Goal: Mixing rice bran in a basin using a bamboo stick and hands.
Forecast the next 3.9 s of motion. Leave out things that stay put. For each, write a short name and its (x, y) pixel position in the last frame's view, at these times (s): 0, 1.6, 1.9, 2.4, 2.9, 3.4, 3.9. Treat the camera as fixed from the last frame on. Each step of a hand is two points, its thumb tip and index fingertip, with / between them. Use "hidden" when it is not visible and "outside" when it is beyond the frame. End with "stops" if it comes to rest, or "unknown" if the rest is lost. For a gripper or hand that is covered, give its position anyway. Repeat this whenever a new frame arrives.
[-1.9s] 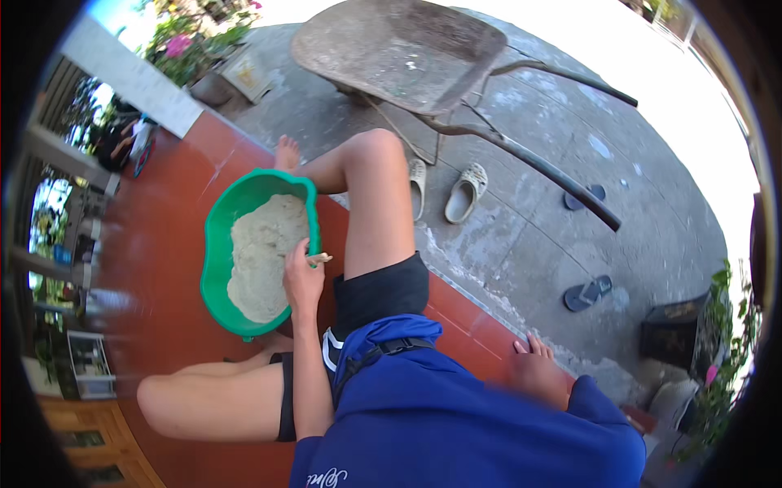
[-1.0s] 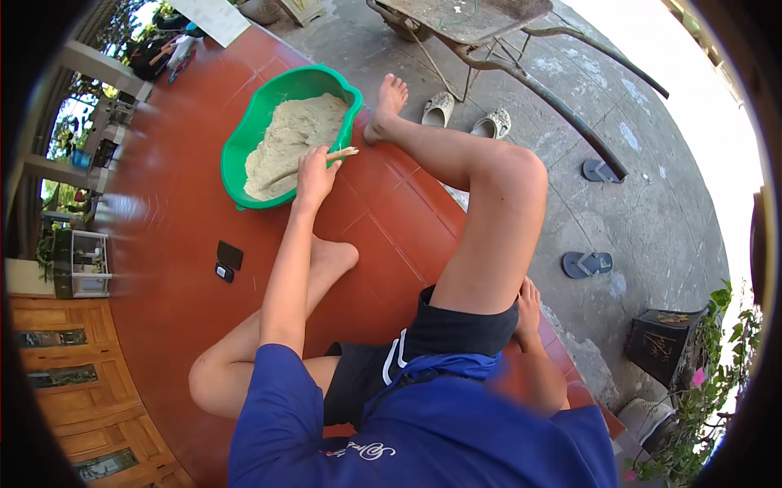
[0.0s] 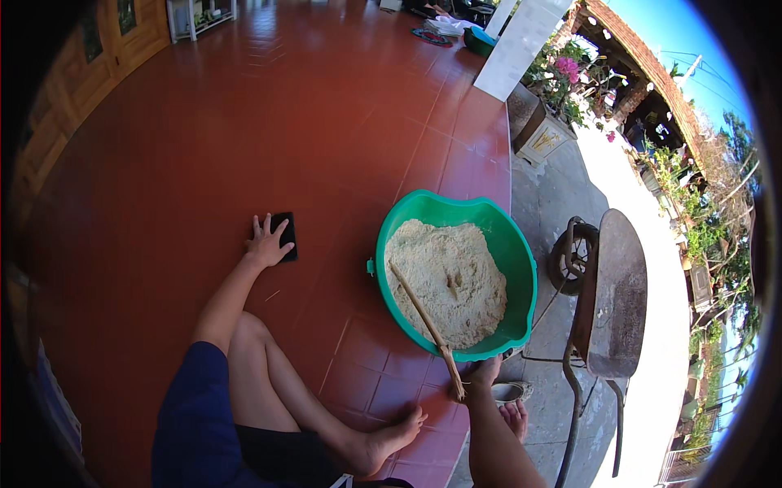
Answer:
black smartphone: (283, 237) (212, 385) (188, 405) (184, 415) (169, 437) stops
small black device with white label: (258, 237) (178, 393) (159, 412) (153, 426) stops
left hand: (292, 248)/(285, 220) (218, 404)/(201, 368) (197, 422)/(179, 391) (210, 442)/(201, 421) (220, 476)/(219, 463) (280, 473)/(295, 471) (249, 458)/(260, 449)
right hand: (495, 349)/(492, 342) (393, 335)/(391, 333) (405, 332)/(403, 332) (521, 350)/(523, 351) outside outside outside

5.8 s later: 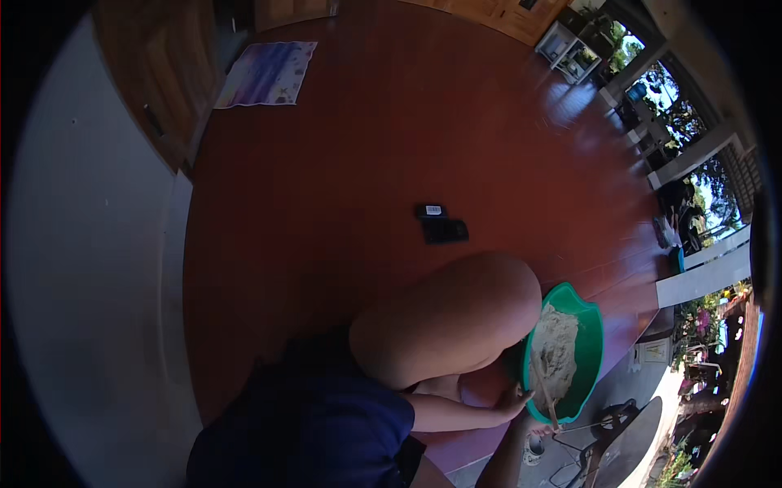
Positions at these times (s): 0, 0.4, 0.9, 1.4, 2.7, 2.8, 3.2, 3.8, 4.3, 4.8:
green plastic basin of rice bran: (563, 354) (559, 350) (552, 369) (543, 394) (518, 382) stops
left hand: (519, 371)/(511, 362) (530, 383)/(522, 383) (514, 363)/(508, 366) (500, 371)/(495, 374) (262, 293)/(259, 289) (260, 294)/(259, 290) (245, 296)/(243, 288) (223, 298)/(217, 301) (289, 289)/(281, 293) (475, 366)/(496, 377)
right hand: (463, 379)/(471, 371) (437, 446)/(452, 436) (341, 450)/(365, 453) (363, 449)/(380, 464) (254, 454)/(247, 456) (245, 454)/(239, 456) (235, 462)/(230, 463) (311, 477)/(299, 487) (353, 440)/(347, 450) (332, 425)/(335, 435)

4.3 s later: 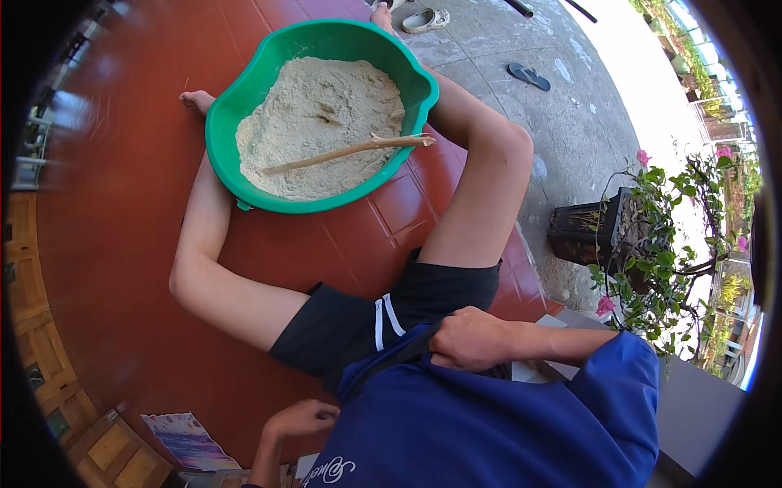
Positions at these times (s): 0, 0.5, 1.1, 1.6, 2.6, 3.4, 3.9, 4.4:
green plastic basin of rice bran: (320, 116) (320, 116) (327, 120) (313, 131) (333, 185) (330, 140) stops
bamboo stick: (349, 151) (349, 151) (349, 151) (349, 151) (349, 151) (365, 58) (359, 50) (410, 160)
left hand: (340, 420)/(347, 419) (320, 256)/(323, 227) (339, 205)/(330, 193) (353, 218)/(342, 209) (407, 281)/(395, 272) (356, 103)/(350, 90) (345, 99)/(347, 78) (410, 193)/(395, 187)
right hand: (435, 361)/(450, 351) (426, 383)/(437, 365) (465, 284)/(475, 290) (462, 245)/(462, 254) (444, 213)/(429, 204) (398, 30)/(374, 33) (333, 58)/(330, 77) (481, 101)/(486, 156)

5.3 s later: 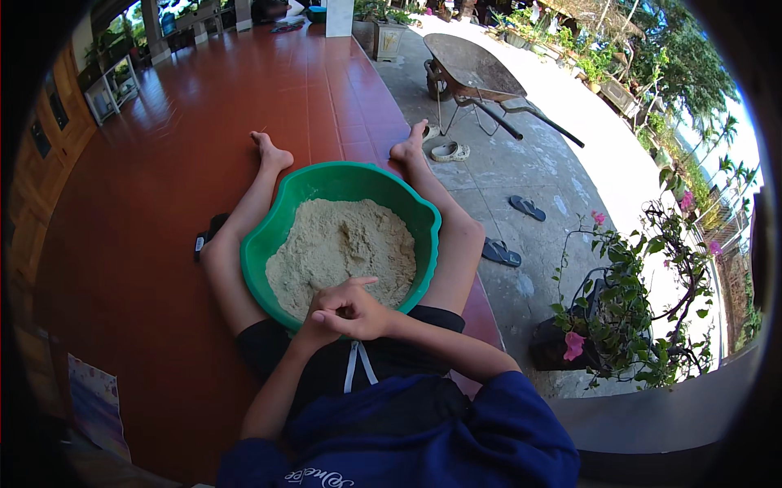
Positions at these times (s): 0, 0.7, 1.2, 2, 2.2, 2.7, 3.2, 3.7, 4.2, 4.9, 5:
bamboo stick: (328, 299) (349, 322) (338, 288) (354, 278) (357, 298) (367, 254) (383, 249) (394, 237) (385, 240) (351, 234) (350, 242)
left hand: (356, 312)/(358, 300) (406, 357)/(409, 335) (375, 305)/(377, 301) (389, 276)/(389, 272) (399, 295)/(399, 290) (385, 270)/(387, 264) (381, 322)/(373, 294) (318, 394)/(309, 390) (245, 338)/(237, 340) (418, 382)/(422, 364) (435, 384)/(436, 372)
right hand: (311, 318)/(334, 322) (337, 390)/(363, 388) (339, 306)/(359, 313) (356, 225)/(374, 260) (361, 243)/(382, 279) (364, 220)/(358, 230) (391, 179)/(374, 185) (401, 186)/(394, 200) (378, 196)/(374, 210) (328, 225)/(330, 235) (322, 241)/(324, 249)

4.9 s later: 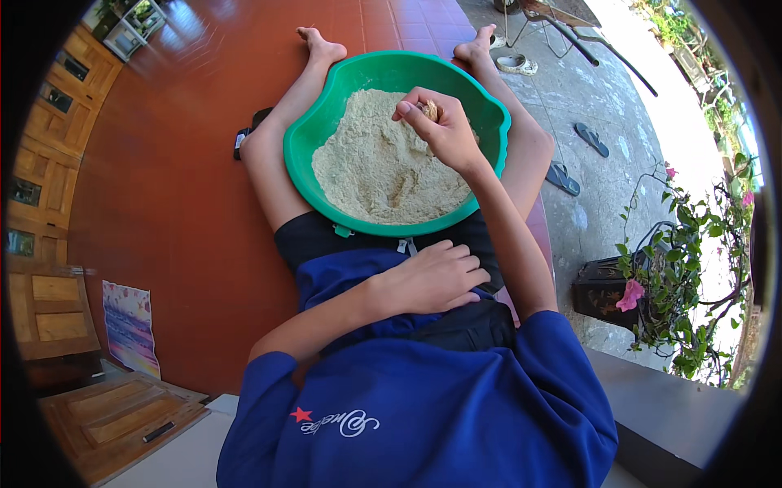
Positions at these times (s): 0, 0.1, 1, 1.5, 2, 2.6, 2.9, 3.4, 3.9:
bamboo stick: (429, 120) (425, 128) (436, 134) (451, 129) (433, 111) (420, 97) (394, 86) (430, 136) (393, 122)
left hand: (473, 297)/(481, 277) (487, 302)/(489, 289) (497, 254)/(504, 249) (463, 212)/(457, 209) (439, 125)/(426, 90) (423, 38)/(437, 60) (407, 40)/(415, 63) (450, 92)/(454, 123) (384, 79)/(398, 112)
right hand: (404, 105)/(403, 117) (394, 122)/(395, 132) (409, 119)/(408, 132) (431, 98)/(428, 116) (422, 99)/(441, 82) (402, 92)/(402, 72) (381, 107)/(383, 94) (412, 157)/(408, 139) (377, 132)/(371, 124)

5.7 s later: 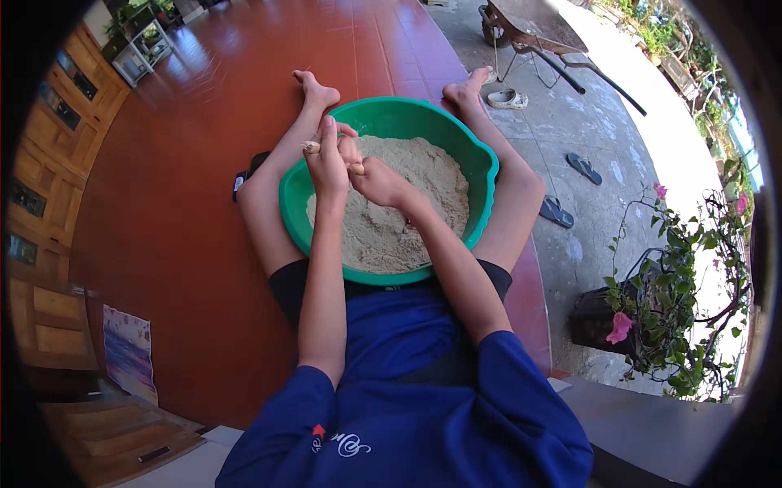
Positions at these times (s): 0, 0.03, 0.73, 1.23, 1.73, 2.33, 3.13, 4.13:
bamboo stick: (359, 170) (362, 169) (425, 148) (361, 178) (375, 155) (387, 156) (343, 163) (338, 182)
left hand: (327, 118)/(350, 137) (330, 119)/(353, 138) (432, 98)/(446, 124) (373, 110)/(387, 143) (335, 111)/(369, 135) (367, 120)/(385, 139) (296, 109)/(329, 126) (296, 127)/(319, 139)
right hand: (348, 177)/(353, 183) (353, 175)/(357, 181) (405, 144)/(409, 129) (346, 185)/(343, 178) (369, 156)/(383, 151) (374, 160)/(380, 162) (346, 177)/(352, 165) (338, 195)/(359, 201)

